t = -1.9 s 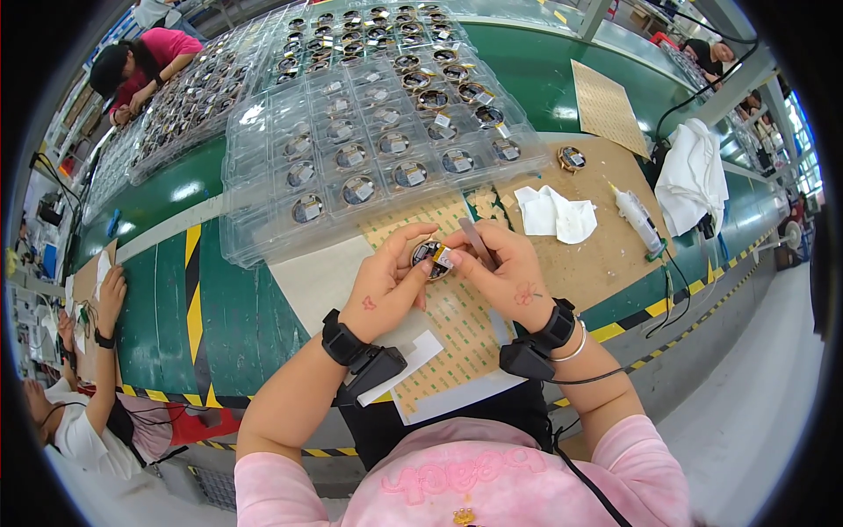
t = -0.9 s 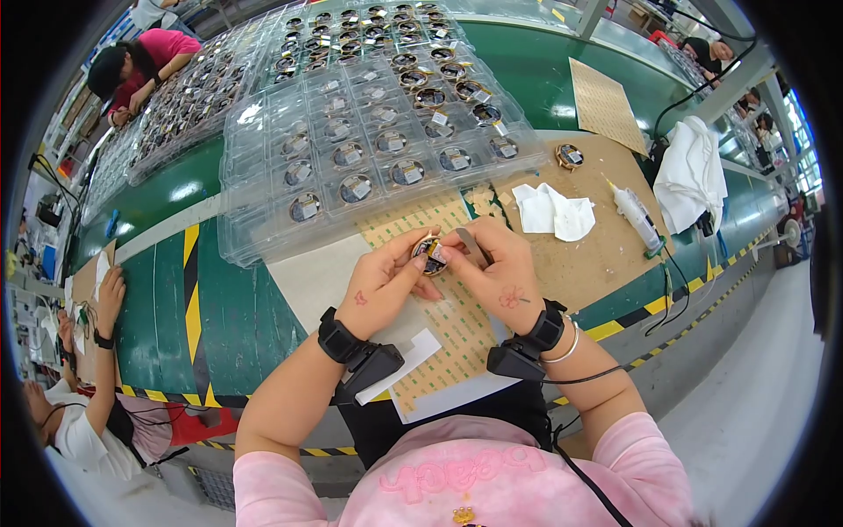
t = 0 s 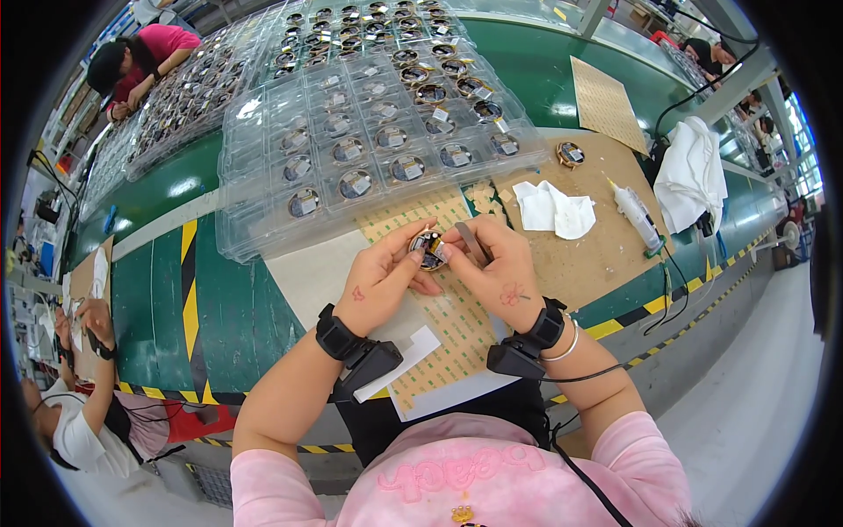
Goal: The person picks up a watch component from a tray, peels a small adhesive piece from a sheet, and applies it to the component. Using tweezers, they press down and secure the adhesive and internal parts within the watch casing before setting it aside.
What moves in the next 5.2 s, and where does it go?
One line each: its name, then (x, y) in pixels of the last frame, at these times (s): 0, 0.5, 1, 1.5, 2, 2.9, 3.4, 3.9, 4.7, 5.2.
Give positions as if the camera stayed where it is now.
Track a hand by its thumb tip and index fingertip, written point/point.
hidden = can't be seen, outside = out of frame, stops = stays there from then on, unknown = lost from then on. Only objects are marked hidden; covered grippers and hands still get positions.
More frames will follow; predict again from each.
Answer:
round gold watch casing with battery: (427, 250) (427, 250) (427, 248) (422, 248) (420, 251) (430, 251) (425, 257) (387, 265) (347, 328) (335, 346)
metal tweezers: (473, 246) (478, 240) (474, 238) (470, 232) (460, 234) (475, 225) (469, 233) (434, 239) (395, 306) (381, 318)
left hand: (418, 255)/(430, 221) (419, 253)/(430, 222) (418, 253)/(428, 221) (416, 255)/(424, 219) (413, 256)/(419, 220) (419, 258)/(432, 223) (413, 252)/(424, 227) (400, 267)/(400, 237) (361, 331)/(360, 300) (343, 357)/(351, 318)
right hand: (450, 248)/(453, 239) (446, 246)/(450, 234) (438, 245)/(442, 234) (435, 241)/(437, 234) (432, 244)/(433, 238) (446, 247)/(451, 231) (442, 253)/(437, 242) (414, 260)/(404, 254) (372, 324)/(373, 322) (360, 343)/(361, 339)

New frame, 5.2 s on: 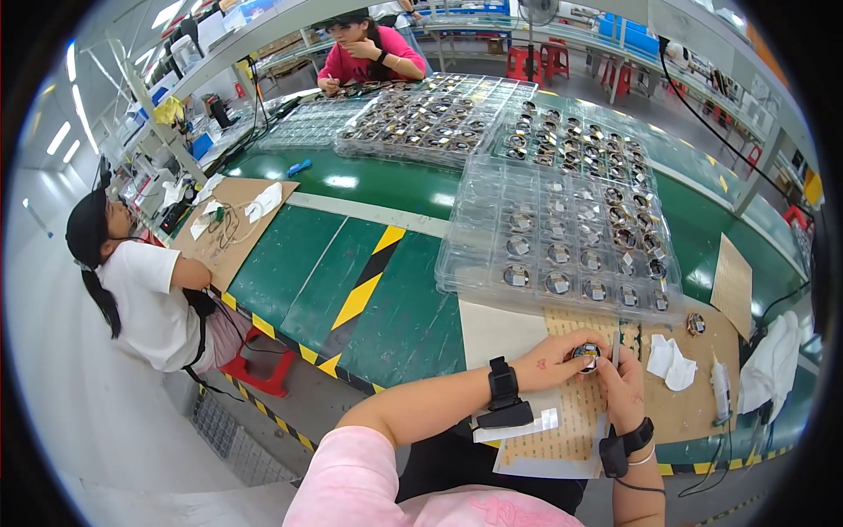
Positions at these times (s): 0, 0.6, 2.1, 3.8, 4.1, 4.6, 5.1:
round gold watch casing with battery: (585, 357) (562, 373) (560, 359) (583, 349) (582, 351) (595, 332) (603, 331)
metal tweezers: (616, 350) hidden hidden hidden hidden hidden (616, 321)
left hand: (588, 363)/(603, 345) (564, 389)/(579, 365) (555, 373)/(566, 356) (587, 362)/(601, 336) (583, 363)/(599, 337) (598, 349)/(607, 327) (607, 343)/(615, 321)
right hand: (600, 359)/(599, 359) (565, 377)/(566, 370) (555, 364)/(565, 360) (582, 353)/(589, 346) (578, 354)/(586, 347) (596, 339)/(601, 337) (606, 331)/(612, 333)

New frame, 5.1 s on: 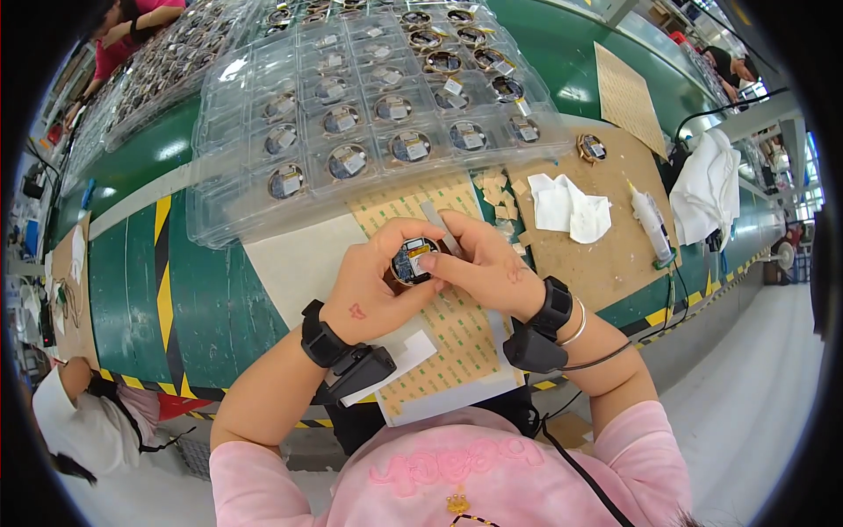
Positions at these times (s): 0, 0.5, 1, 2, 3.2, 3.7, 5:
round gold watch casing with battery: (416, 261) (423, 252) (400, 247) (378, 284) (381, 276) (378, 264) (395, 240)
metal tweezers: (441, 229) (455, 226) (499, 237) (446, 382) (439, 363) (487, 259) (459, 235)
small gray adhesive piece: hidden hidden hidden (388, 380) (382, 372) (381, 249) (391, 228)
left hand: (435, 282)/(436, 233) (435, 260)/(442, 227) (408, 242)/(417, 223) (389, 289)/(398, 267) (392, 277)/(403, 254) (390, 263)/(398, 232) (386, 241)/(411, 214)
right hand: (420, 262)/(440, 255) (430, 255)/(430, 237) (490, 197)/(465, 212) (418, 390)/(409, 382) (412, 376)/(413, 367) (463, 252)/(452, 243) (437, 237)/(433, 226)

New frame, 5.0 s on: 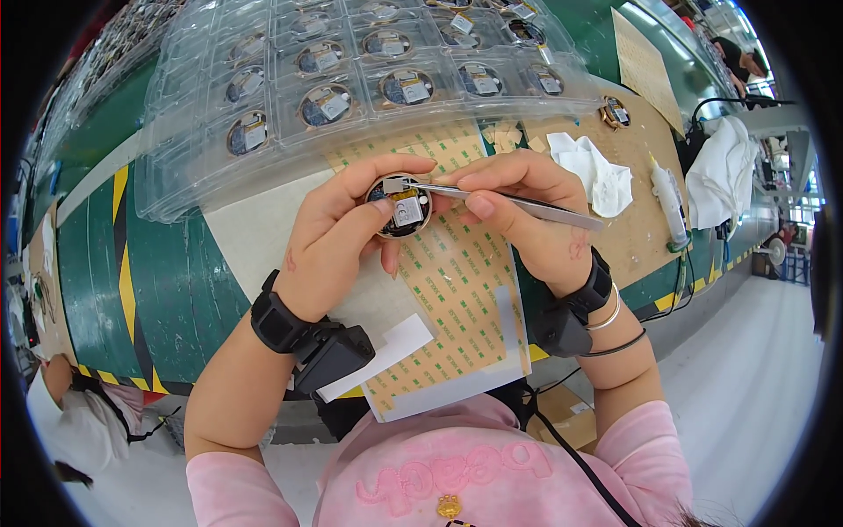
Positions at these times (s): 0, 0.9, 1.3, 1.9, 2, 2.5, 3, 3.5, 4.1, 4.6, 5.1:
round gold watch casing with battery: (398, 206) (413, 205) (419, 205) (420, 204) (420, 205) (418, 202) (427, 199) (424, 198) (418, 206) (420, 202) (442, 199)
metal tweezers: (507, 203) (514, 201) (516, 201) (517, 201) (518, 202) (513, 222) (520, 219) (516, 220) (514, 219) (517, 217) (617, 194)
small gray adhesive piece: (394, 186) (411, 183) (417, 183) (418, 182) (418, 183) (409, 179) (423, 177) (419, 177) (417, 183) (419, 180) hidden
left hand: (384, 206)/(424, 165) (396, 194)/(438, 162) (399, 199)/(439, 161) (402, 194)/(439, 161) (403, 193)/(441, 161) (399, 191)/(434, 157) (409, 192)/(440, 151) (408, 183)/(439, 151) (398, 187)/(439, 160) (401, 191)/(440, 153) (428, 188)/(459, 127)

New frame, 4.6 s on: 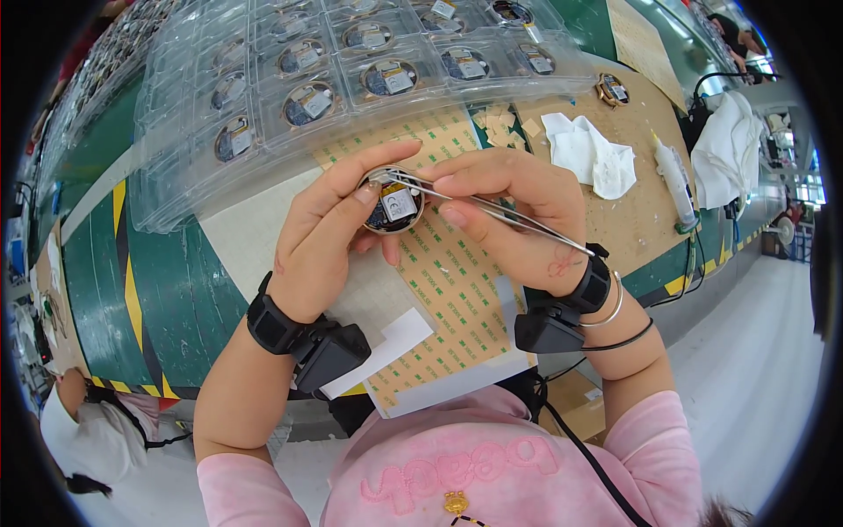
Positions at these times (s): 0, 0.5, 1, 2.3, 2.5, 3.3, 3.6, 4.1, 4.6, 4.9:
round gold watch casing with battery: (390, 200) (394, 196) (387, 166) (282, 261) (279, 306) (241, 359) (220, 340) (177, 310) (154, 266) (125, 285)
metal tweezers: (493, 209) (598, 178) (805, 202) hidden hidden hidden hidden hidden hidden hidden
clear plastic compartment tray: (349, 42) (349, 42) (349, 42) (349, 42) (349, 42) (317, 26) (318, 25) (328, 23) (335, 31) (324, 35)
left hand: (367, 191)/(409, 145) (374, 189)/(415, 117) (760, 325)/(751, 123) unknown
right hand: (450, 215)/(440, 187) (546, 169)/(544, 120) unknown

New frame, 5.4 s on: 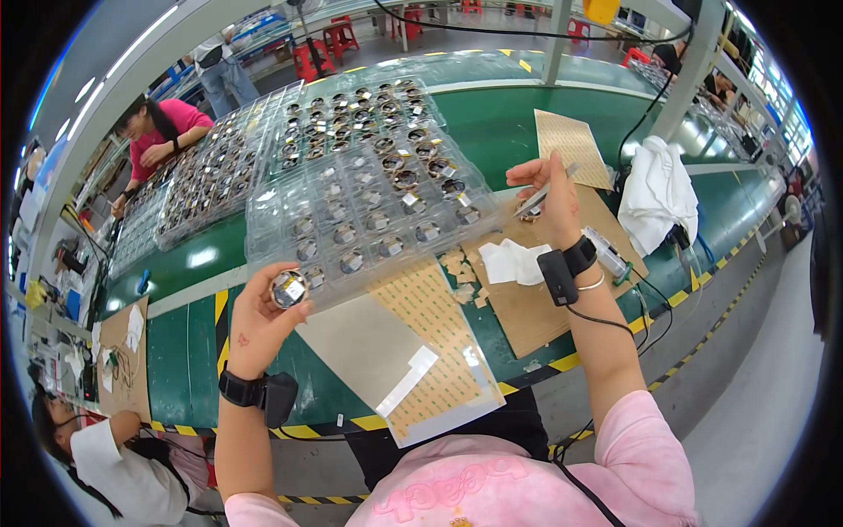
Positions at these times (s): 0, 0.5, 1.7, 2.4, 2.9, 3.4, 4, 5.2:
round gold watch casing with battery: (288, 289) (396, 224) (411, 201) stops
round gold watch casing with exposed circuit board: (403, 179) (403, 179) (406, 167) (406, 295) (412, 327) (413, 337) stops
metal tweezers: (544, 192) (571, 190) (564, 196) (516, 235) (425, 288) stops
left hand: (305, 305)/(289, 265) (456, 214)/(445, 191) (437, 153)/(428, 157) (444, 290)/(438, 267) (405, 301)/(397, 279) (408, 304)/(403, 285) (411, 313)/(408, 292) (411, 309)/(408, 290)
right hand: (559, 150)/(519, 170) (593, 166)/(560, 182) (577, 171)/(548, 188) (501, 230)/(500, 231) (413, 296)/(410, 284) (417, 299)/(414, 288) stops

